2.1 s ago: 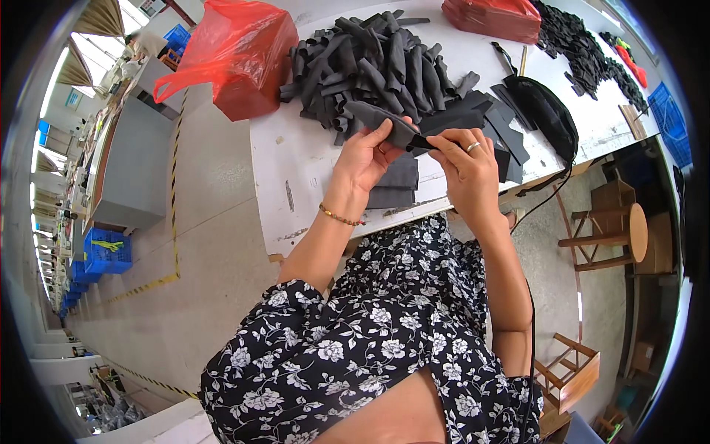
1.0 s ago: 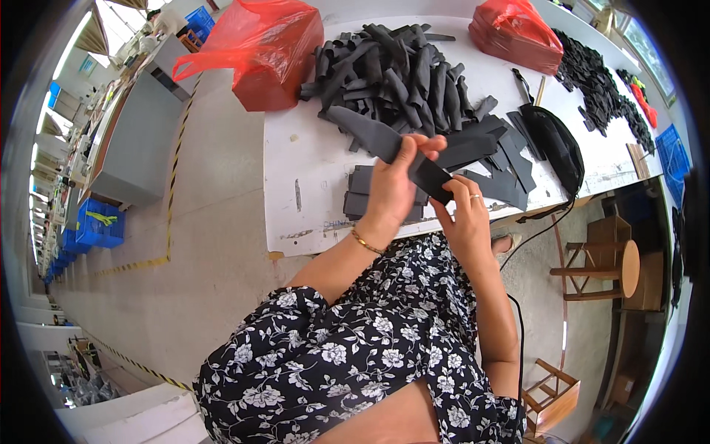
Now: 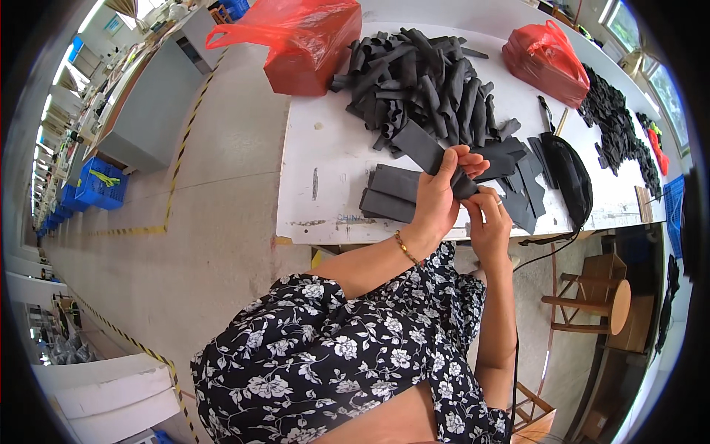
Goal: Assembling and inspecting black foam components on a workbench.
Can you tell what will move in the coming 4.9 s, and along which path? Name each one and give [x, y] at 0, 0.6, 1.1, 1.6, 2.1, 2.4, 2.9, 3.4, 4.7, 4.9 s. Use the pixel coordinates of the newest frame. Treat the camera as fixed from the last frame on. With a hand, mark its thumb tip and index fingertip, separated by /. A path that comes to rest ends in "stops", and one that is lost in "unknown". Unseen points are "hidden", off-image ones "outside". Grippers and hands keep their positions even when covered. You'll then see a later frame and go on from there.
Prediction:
dark gray fabric sleeve: [432, 157] [410, 143] [426, 184] [407, 187] [407, 187] [407, 187] hidden hidden hidden hidden
dark gray fabric sleeve: hidden hidden hidden hidden [381, 118] [385, 119] [395, 133] [403, 116] [402, 135] [402, 137]
flat black insert strip: hidden hidden hidden [504, 206] [493, 200] [502, 188] [503, 188] [502, 175] [465, 192] [464, 190]
left hand: [448, 149]/[467, 150] [417, 127]/[439, 125] [396, 154]/[404, 149] [366, 134]/[361, 139] [394, 129]/[391, 137] [399, 129]/[393, 138] [390, 131]/[395, 131] [408, 131]/[416, 123] [412, 130]/[413, 134] [412, 130]/[414, 135]
right hand: [467, 200]/[474, 199] [499, 192]/[495, 195] [465, 199]/[471, 196] [457, 201]/[465, 201] [491, 215]/[493, 208] [503, 196]/[502, 183] [499, 189]/[505, 191] [508, 173]/[511, 167] [453, 207]/[464, 178] [452, 202]/[461, 176]

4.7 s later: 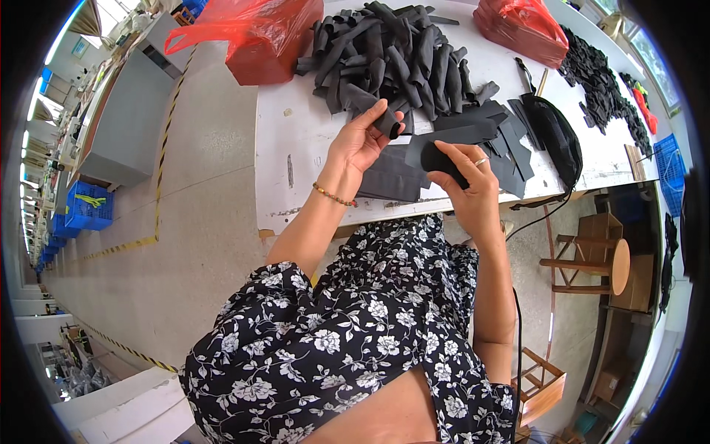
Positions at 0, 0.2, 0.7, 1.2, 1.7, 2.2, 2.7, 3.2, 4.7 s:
dark gray fabric sleeve: [371, 109] [372, 111] [383, 121] [372, 113] [386, 130] [392, 127] [394, 128] [390, 128] [383, 179]
flat black insert strip: [442, 160] [440, 158] [437, 146] [430, 171] [430, 164] hidden hidden hidden hidden
left hand: [380, 102]/[383, 107] [380, 102]/[384, 107] [396, 112]/[400, 116] [409, 115]/[427, 118] [416, 131]/[435, 132] [405, 116]/[427, 115] [413, 122]/[434, 122] [405, 119]/[427, 117] [346, 147]/[353, 149]
right hand: [432, 178]/[440, 146] [429, 173]/[436, 144] [437, 157]/[439, 137] [429, 182]/[439, 159] [425, 175]/[435, 160] [437, 165]/[443, 163] [439, 164]/[444, 161] [432, 164]/[439, 157] [410, 196]/[422, 183]

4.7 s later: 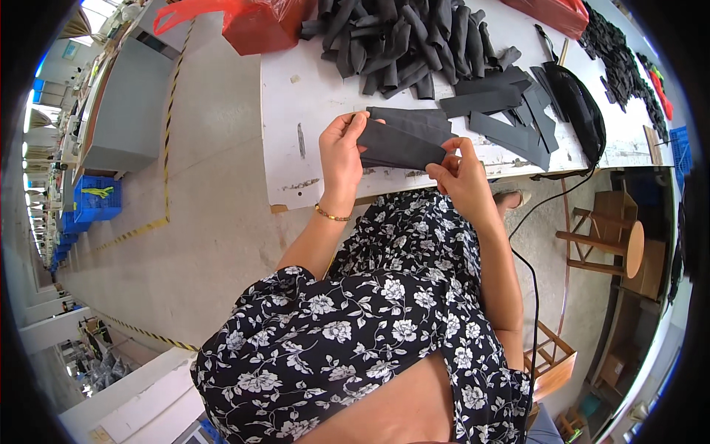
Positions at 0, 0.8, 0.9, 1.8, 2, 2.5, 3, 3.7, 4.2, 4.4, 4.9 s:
dark gray fabric sleeve: hidden hidden hidden [338, 28] [326, 42] [366, 50] [403, 69] [422, 72] [421, 65] [417, 65] [394, 52]
flat black insert strip: [501, 133] [501, 133] [501, 133] [491, 128] [514, 109] [469, 96] [471, 122] [505, 122] [500, 110] [501, 108] [474, 120]
left hand: [362, 113]/[369, 115] [350, 118]/[356, 119] [352, 116]/[357, 118] [346, 48]/[337, 51] [323, 50]/[325, 54] [359, 42]/[377, 45] [400, 58]/[411, 56] [428, 70]/[425, 56] [432, 68]/[428, 51] [437, 72]/[426, 49] [453, 65]/[475, 70]
right hand: [433, 166]/[445, 152] [452, 137]/[455, 140] [449, 128]/[452, 132] [502, 149]/[501, 135] [523, 127]/[521, 113] [461, 123]/[480, 121] [474, 141]/[477, 116] [501, 133]/[497, 109] [510, 130]/[508, 108] [511, 130]/[509, 107] [469, 143]/[486, 117]

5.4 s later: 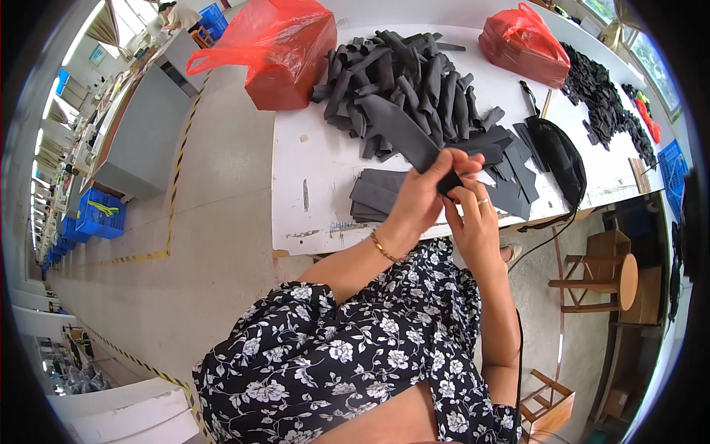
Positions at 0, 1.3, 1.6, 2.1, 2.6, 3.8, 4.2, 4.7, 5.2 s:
dark gray fabric sleeve: [406, 135] [415, 153] [411, 150] [398, 145] [419, 165] [390, 183] stops
flat black insert strip: hidden hidden hidden [499, 199] [499, 199] [499, 199] [499, 199] [499, 199] [484, 199]
left hand: [443, 153]/[462, 155] [431, 146]/[453, 145] [415, 135]/[441, 129] [391, 124]/[416, 117] [384, 145]/[393, 141] [368, 194]/[358, 179] [372, 197]/[368, 181] [381, 161]/[374, 149] [354, 109]/[350, 121]
right hand: [449, 201]/[456, 189] [448, 193]/[457, 189] [481, 176]/[478, 177] [434, 175]/[445, 163] [459, 188]/[459, 178] [412, 188]/[418, 172] [407, 188]/[415, 167] [390, 211]/[402, 178] [500, 215]/[498, 203]

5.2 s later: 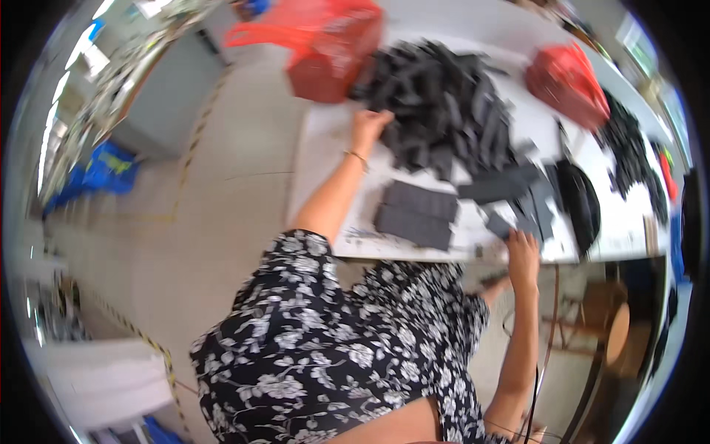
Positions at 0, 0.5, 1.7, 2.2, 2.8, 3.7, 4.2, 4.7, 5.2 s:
dark gray fabric sleeve: hidden [380, 143] [430, 175] [436, 172] [441, 176] [433, 161] [437, 169] [438, 174] [441, 192]
flat black insert strip: [501, 228] [506, 229] [478, 212] [473, 214] [477, 222] [467, 215] [465, 221] [467, 233] hidden
left hand: [392, 114]/[386, 125] [372, 131]/[383, 140] [431, 178]/[438, 161] [435, 172]/[440, 163] [452, 183]/[450, 158] [462, 177]/[474, 184] [469, 190]/[476, 204] [460, 158]/[458, 166] [465, 179]/[464, 190]
right hand: [514, 247]/[514, 234] [520, 238]/[519, 230] [467, 229]/[485, 206] [479, 229]/[484, 215] [464, 224]/[482, 201] [468, 237]/[474, 233] [462, 237]/[465, 235] [470, 258]/[474, 258] [465, 240]/[467, 240]

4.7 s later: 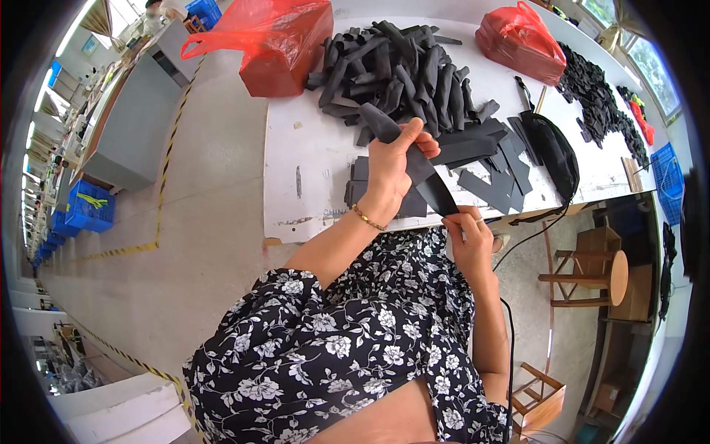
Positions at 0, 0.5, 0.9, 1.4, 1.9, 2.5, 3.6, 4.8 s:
dark gray fabric sleeve: [397, 141] [406, 159] [407, 152] [408, 152] [402, 146] [418, 156] [447, 152] [391, 204]
left hand: [416, 120]/[417, 129] [426, 142]/[428, 154] [421, 143]/[437, 144] [424, 146]/[440, 145] [416, 137]/[439, 135] [387, 122]/[396, 113] [438, 184]/[440, 192] [355, 123]/[353, 121]
right hand: [448, 221]/[451, 219] [438, 203]/[440, 203] [444, 196]/[447, 191] [441, 192]/[443, 187] [436, 172]/[442, 176] [457, 175]/[464, 174] [462, 182]/[451, 179] [462, 174]/[468, 167]

